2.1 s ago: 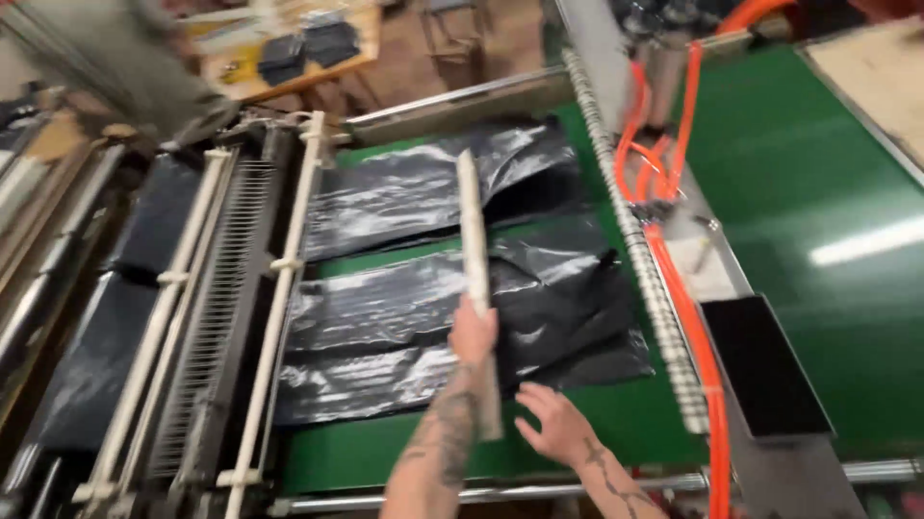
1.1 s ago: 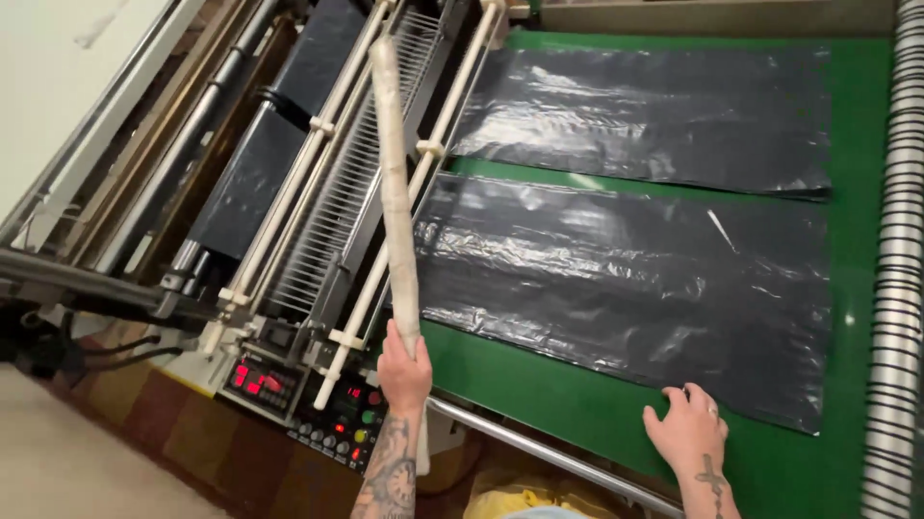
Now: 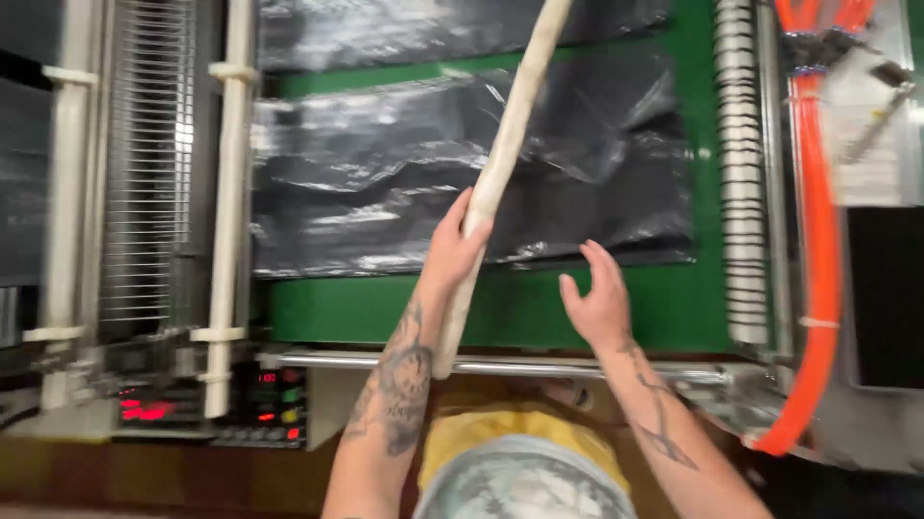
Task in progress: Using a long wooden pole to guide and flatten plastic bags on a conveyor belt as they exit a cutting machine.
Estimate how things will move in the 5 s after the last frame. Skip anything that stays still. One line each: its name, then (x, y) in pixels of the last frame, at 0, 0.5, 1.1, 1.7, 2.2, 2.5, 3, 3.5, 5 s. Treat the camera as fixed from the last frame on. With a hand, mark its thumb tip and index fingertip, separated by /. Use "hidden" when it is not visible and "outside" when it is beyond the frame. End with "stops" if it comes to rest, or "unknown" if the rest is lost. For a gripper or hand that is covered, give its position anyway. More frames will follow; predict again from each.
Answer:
long pale wooden pole: (500, 166) (287, 213) (299, 200) (283, 239) (270, 215) (265, 219) (269, 239) (455, 145) (245, 242)
left hand: (489, 221)/(469, 187) (336, 309)/(293, 293) (326, 264)/(291, 239) (326, 337)/(292, 320) (333, 337)/(294, 324) (333, 335)/(294, 324) (324, 330)/(284, 318) (466, 184)/(443, 162) (305, 337)/(266, 330)
right hand: (566, 277)/(583, 247) (555, 289)/(571, 262) (545, 285)/(551, 266) (543, 285)/(540, 270) (570, 284)/(559, 279) (561, 290)/(544, 292) (529, 292)/(524, 279) (514, 317)/(525, 305) (538, 283)/(555, 260)

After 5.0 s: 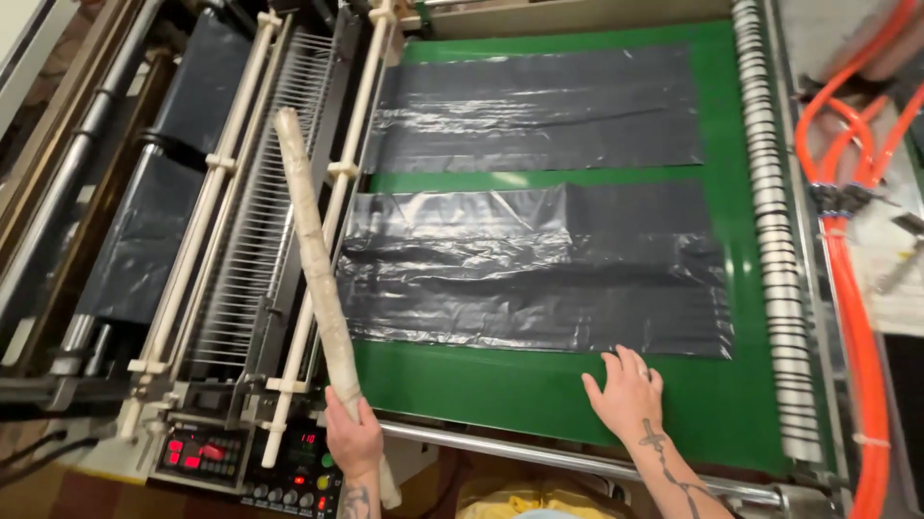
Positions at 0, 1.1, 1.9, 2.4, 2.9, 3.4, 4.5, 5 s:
long pale wooden pole: (326, 306) (608, 247) (362, 307) (489, 266) (576, 275) (380, 306) (610, 267) (400, 311)
left hand: (361, 401)/(327, 389) (589, 296)/(580, 270) (378, 384)/(350, 361) (501, 297)/(487, 289) (540, 343)/(529, 305) (391, 388)/(363, 363) (604, 301)/(588, 264) (407, 402)/(379, 374)
right hand: (588, 377)/(605, 356) (598, 381)/(603, 390) (591, 375)/(595, 359) (585, 380)/(591, 382) (592, 383)/(606, 391) (585, 380)/(602, 357) (596, 382)/(603, 372) (590, 376)/(605, 356)

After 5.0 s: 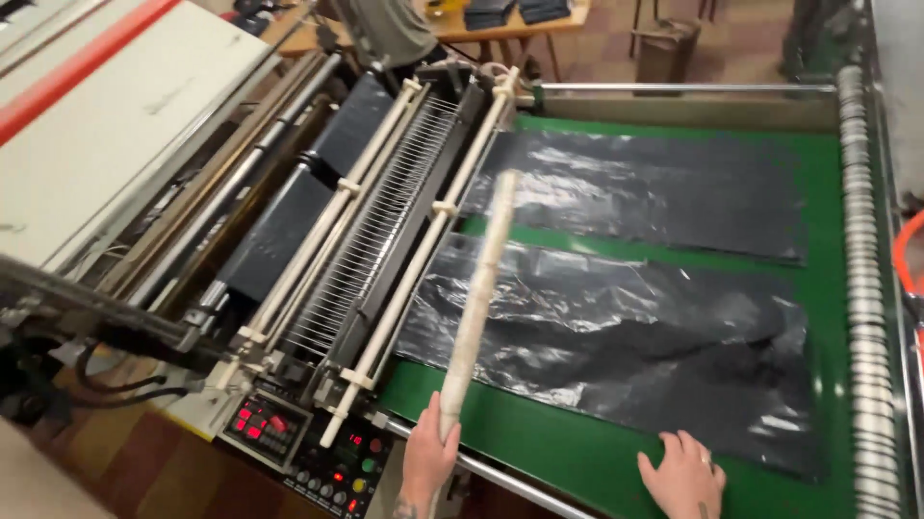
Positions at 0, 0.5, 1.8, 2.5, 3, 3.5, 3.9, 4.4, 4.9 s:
long pale wooden pole: (468, 339) (445, 264) (435, 321) (624, 313) (597, 348) (424, 331) (451, 288) (694, 342) (501, 346)
left hand: (457, 425)/(437, 393) (451, 322)/(428, 291) (436, 391)/(415, 367) (622, 340)/(615, 316) (581, 386)/(570, 348) (433, 387)/(409, 365) (453, 335)/(434, 312) (694, 363)/(693, 354) (480, 404)/(469, 368)

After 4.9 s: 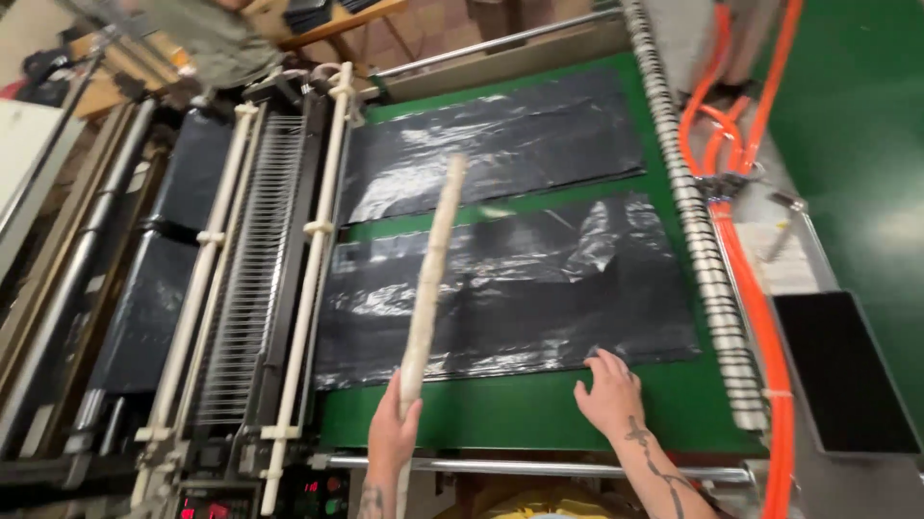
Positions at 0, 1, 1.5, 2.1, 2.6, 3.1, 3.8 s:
long pale wooden pole: (420, 339) (535, 236) (588, 252) (317, 342) (496, 260) (473, 323) (311, 387)
left hand: (417, 402)/(397, 372) (541, 276)/(523, 252) (601, 274)/(575, 251) (362, 401)/(320, 386) (512, 290)/(502, 273) (466, 392)/(453, 350) (359, 446)/(327, 438)
right hand: (581, 383)/(587, 365) (593, 441)/(604, 436) (599, 460)/(614, 442) (573, 389)/(591, 355) (580, 419)/(589, 406) (596, 429)/(608, 412) (580, 393)/(594, 367)

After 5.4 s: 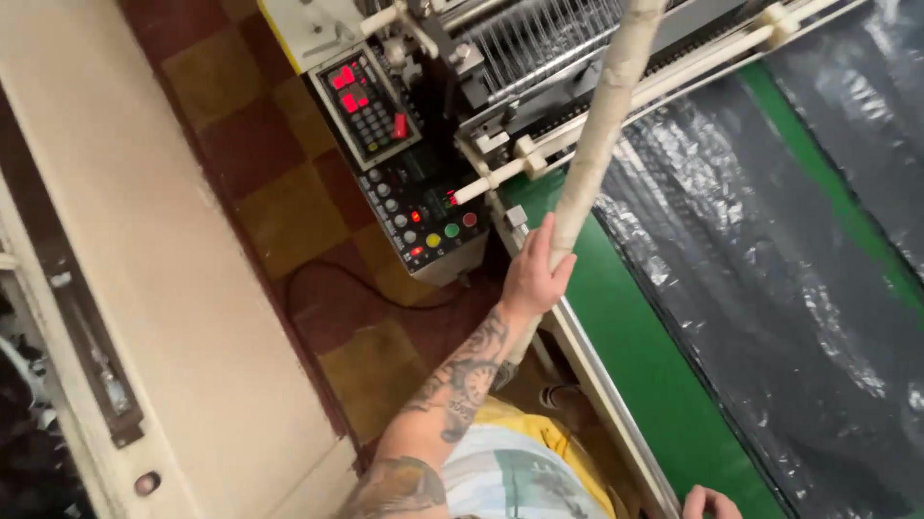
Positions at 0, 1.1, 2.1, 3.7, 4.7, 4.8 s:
long pale wooden pole: (586, 173) (679, 169) (637, 209) (676, 195) (728, 103) (769, 166)
left hand: (573, 256)/(551, 213) (584, 269)/(584, 223) (596, 260)/(591, 217) (560, 299)/(563, 252) (655, 167)/(678, 116) (713, 212)/(737, 171)

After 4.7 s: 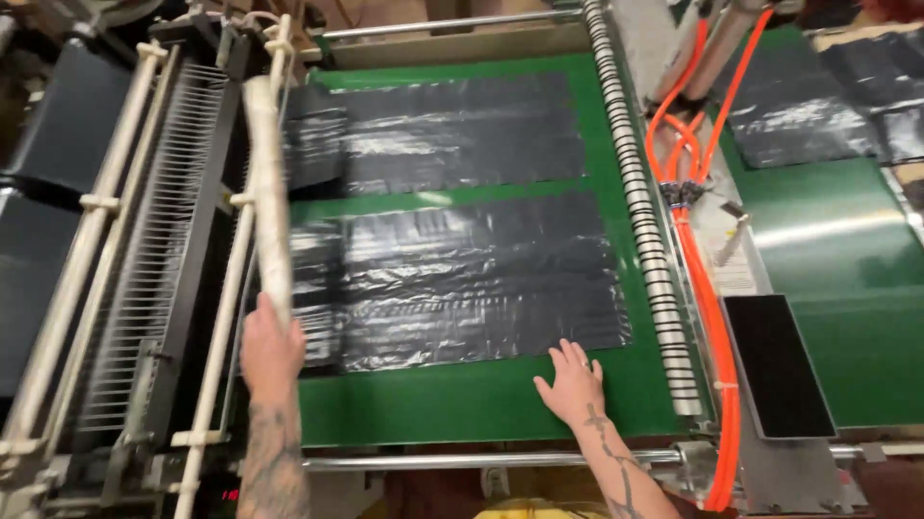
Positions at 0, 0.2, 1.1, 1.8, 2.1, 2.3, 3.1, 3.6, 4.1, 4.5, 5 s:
long pale wooden pole: (274, 259) (345, 245) (380, 372) (294, 283) (506, 261) (551, 279) (277, 349) (358, 256) (508, 280) (296, 323) (256, 305)
left hand: (295, 323)/(263, 294) (361, 291)/(339, 265) (387, 446)/(365, 412) (320, 321)/(287, 299) (514, 289)/(489, 266) (552, 299)/(536, 272) (309, 422)/(274, 406) (382, 288)/(356, 270) (509, 302)/(494, 277) (312, 415)/(282, 390) (284, 355)/(246, 335)
right hand: (537, 378)/(552, 350) (539, 377)/(551, 359) (542, 365)/(559, 346) (541, 367)/(554, 355) (543, 368)/(557, 368) (539, 379)/(555, 383) (539, 379)/(553, 356) stops

